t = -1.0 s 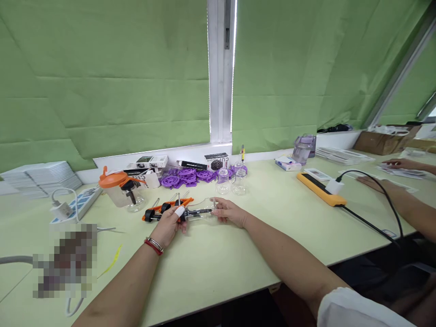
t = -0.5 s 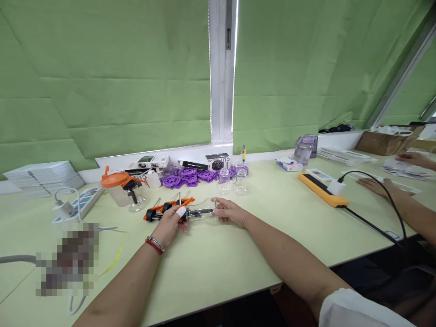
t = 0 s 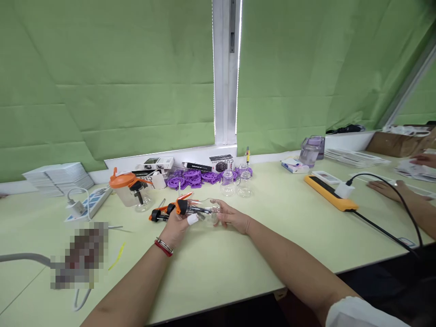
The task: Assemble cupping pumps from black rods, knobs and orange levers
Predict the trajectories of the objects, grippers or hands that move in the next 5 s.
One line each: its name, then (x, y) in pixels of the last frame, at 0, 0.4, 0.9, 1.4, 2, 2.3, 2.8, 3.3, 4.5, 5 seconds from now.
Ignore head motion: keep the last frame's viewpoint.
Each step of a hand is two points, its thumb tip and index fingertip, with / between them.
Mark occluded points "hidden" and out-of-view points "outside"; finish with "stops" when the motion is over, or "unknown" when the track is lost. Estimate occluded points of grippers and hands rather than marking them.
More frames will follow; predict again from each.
black pump head with orange lever: (184, 207) (149, 187) (162, 183) stops
clear plastic bottle: (207, 213) (166, 194) (162, 192) (167, 193) stops
black pump head with orange lever: (186, 205) (186, 205) (186, 205) (186, 205) (186, 205) (186, 205) (189, 205) (190, 209) (186, 195) (191, 204)
clear plastic bottle: (245, 186) (245, 186) (245, 186) (245, 186) (245, 186) (245, 186) (245, 186) (247, 184) (226, 197) (218, 203)
left hand: (198, 215)/(195, 202) (166, 194)/(158, 184) (165, 193)/(162, 179) (168, 190)/(165, 179) (166, 191)/(162, 186) (177, 197)/(167, 190) (182, 212)/(194, 203) (181, 217)/(192, 210) (188, 202)/(184, 191) (193, 211)/(191, 199)
right hand: (216, 214)/(210, 201) (213, 220)/(208, 201) (214, 220)/(207, 204) (215, 221)/(207, 205) (215, 221)/(206, 205) (213, 214)/(208, 208) (239, 193)/(254, 182) (240, 192)/(253, 184) (241, 204)/(230, 186) (235, 209)/(222, 192)

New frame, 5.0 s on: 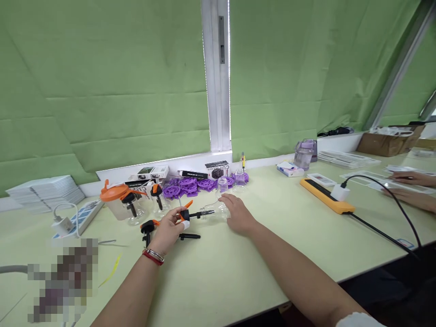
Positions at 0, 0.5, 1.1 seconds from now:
clear plastic bottle: (215, 213) (209, 217) (208, 219)
right hand: (233, 218)/(219, 201) (224, 223)/(212, 204) (223, 225)/(211, 206)

